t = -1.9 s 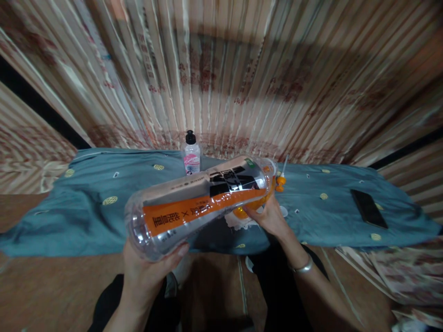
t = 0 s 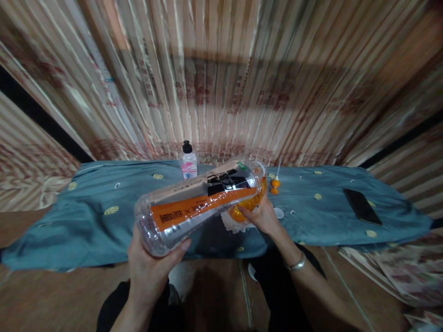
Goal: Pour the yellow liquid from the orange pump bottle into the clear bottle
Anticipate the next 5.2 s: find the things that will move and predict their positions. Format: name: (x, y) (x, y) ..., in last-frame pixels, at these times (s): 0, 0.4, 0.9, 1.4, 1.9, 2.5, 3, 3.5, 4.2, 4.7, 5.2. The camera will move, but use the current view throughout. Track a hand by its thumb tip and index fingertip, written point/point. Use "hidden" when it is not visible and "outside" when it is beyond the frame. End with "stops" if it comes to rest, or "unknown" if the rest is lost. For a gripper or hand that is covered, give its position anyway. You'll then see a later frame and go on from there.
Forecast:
left hand: (185, 233)/(166, 215) (186, 234)/(167, 222) (183, 234)/(164, 214) (184, 233)/(164, 220) (179, 236)/(159, 213) (179, 235)/(162, 224) (179, 235)/(160, 222) (180, 234)/(159, 212) stops

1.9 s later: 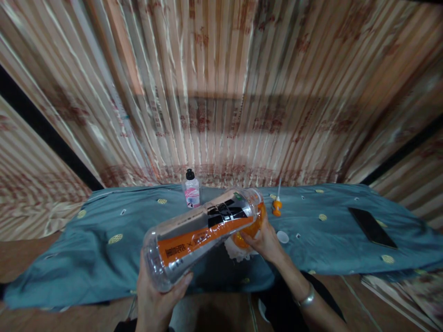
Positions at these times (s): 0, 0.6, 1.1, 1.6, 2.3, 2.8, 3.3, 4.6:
left hand: (182, 266)/(163, 241) (182, 266)/(166, 253) (182, 265)/(164, 252) (183, 264)/(163, 240) stops

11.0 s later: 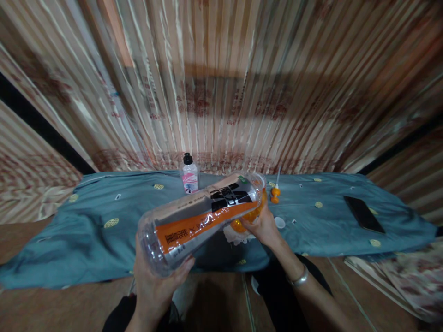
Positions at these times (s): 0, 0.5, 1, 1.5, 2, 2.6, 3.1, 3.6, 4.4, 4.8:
left hand: (184, 250)/(161, 224) (184, 251)/(164, 230) (186, 251)/(164, 226) (188, 249)/(166, 233) (188, 250)/(165, 226) (191, 248)/(166, 226) (187, 250)/(165, 226) (193, 249)/(168, 227) (188, 249)/(164, 225) (185, 250)/(164, 227)

